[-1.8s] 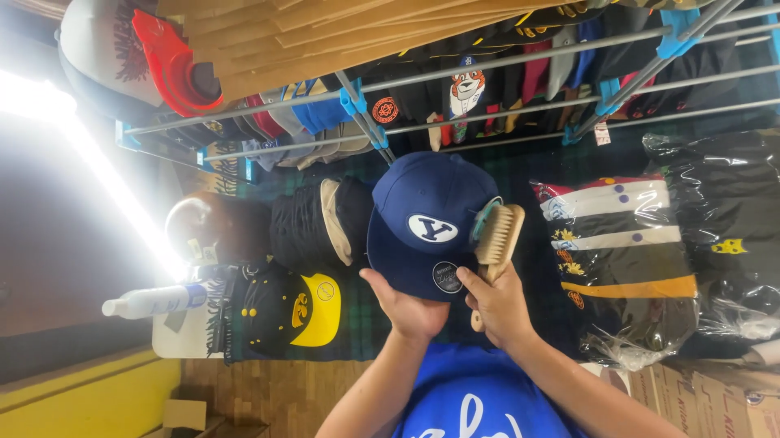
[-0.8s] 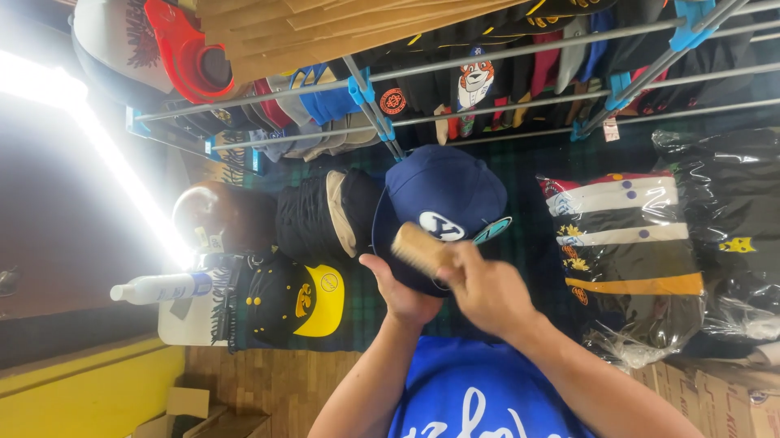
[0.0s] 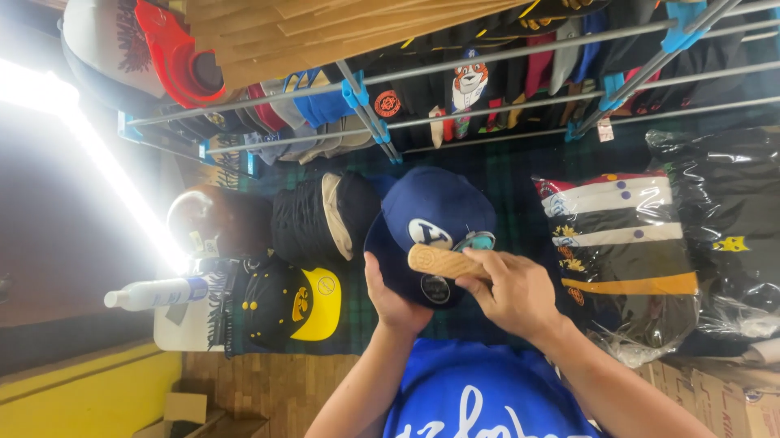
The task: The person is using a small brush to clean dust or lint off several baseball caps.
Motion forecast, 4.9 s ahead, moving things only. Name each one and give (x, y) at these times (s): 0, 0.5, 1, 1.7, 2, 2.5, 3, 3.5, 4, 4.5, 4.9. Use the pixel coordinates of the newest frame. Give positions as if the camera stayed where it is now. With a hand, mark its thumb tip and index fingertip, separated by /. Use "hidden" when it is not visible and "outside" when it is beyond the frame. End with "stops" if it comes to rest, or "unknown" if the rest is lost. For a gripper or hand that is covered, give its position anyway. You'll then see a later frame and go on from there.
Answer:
navy cap with white Y logo: (429, 229) (421, 237) (419, 237) (399, 270) (393, 254) (377, 265) (372, 267) (393, 256) (462, 225) (453, 231) (516, 224)
small wooden brush: (453, 264) (467, 208) (507, 211) (448, 249) (425, 285) (416, 351) (433, 289) (462, 219) (466, 239) (469, 256) (471, 268)
left hand: (365, 250)/(405, 223) (393, 273)/(413, 252) (343, 256)/(376, 233) (433, 270)/(439, 285) (430, 243)/(467, 249) (420, 234)/(451, 251) (414, 252)/(443, 248) (437, 251)/(460, 256) (420, 252)/(419, 258) (470, 277)/(442, 271) (474, 281)/(464, 256)
right hand: (461, 281)/(468, 252) (486, 219)/(495, 210) (528, 215)/(514, 223) (452, 267)/(471, 246) (441, 303)/(449, 280) (435, 344)/(431, 318) (447, 310)/(463, 299) (475, 235)/(487, 219) (499, 293)/(492, 272) (496, 272)/(492, 286) (483, 292)/(482, 281)

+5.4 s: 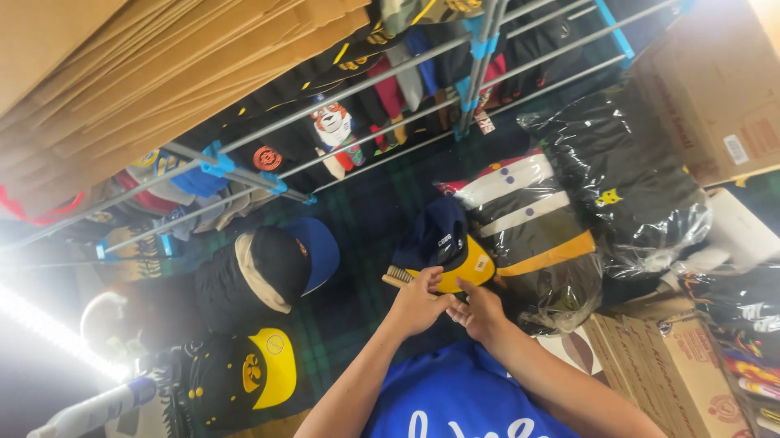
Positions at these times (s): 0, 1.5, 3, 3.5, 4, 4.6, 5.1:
navy cap with white Y logo: (448, 247) (574, 119) (470, 46) stops
small wooden brush: (407, 281) (420, 290) (420, 290) (419, 288) (403, 291) (406, 264) (381, 266)
black cap with blue brim: (296, 258) (296, 258) (296, 258) (287, 257) (289, 252) (340, 295) (301, 292)
left hand: (453, 297)/(440, 271) (394, 288)/(410, 277) (305, 286)/(272, 291) (296, 270)/(264, 282) (298, 268)/(294, 267) (263, 314)/(278, 284) (340, 339)/(322, 290)
right hand: (456, 279)/(473, 292) (594, 178)/(598, 159) (506, 185)/(504, 193) (443, 307)/(435, 291) (403, 307)/(411, 316) (388, 286)/(403, 281) (399, 269)/(387, 284)

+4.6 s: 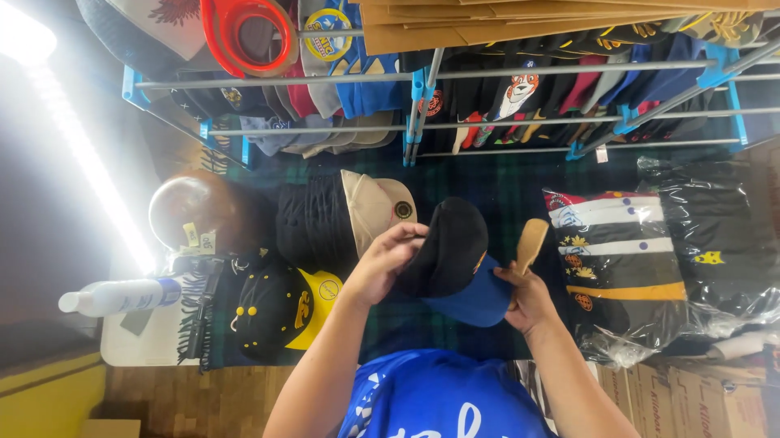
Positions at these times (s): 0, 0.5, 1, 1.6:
small wooden brush: (528, 253) (503, 247) (484, 257) (492, 256)
black cap with blue brim: (457, 262) (440, 244) (465, 245) (442, 246)
left hand: (412, 252)/(423, 228) (486, 300)/(467, 249) (503, 310)/(484, 264) (487, 318)/(464, 264)
right hand: (494, 268)/(512, 269) (521, 256)/(493, 267) (506, 260)/(499, 238) (508, 267)/(498, 248)

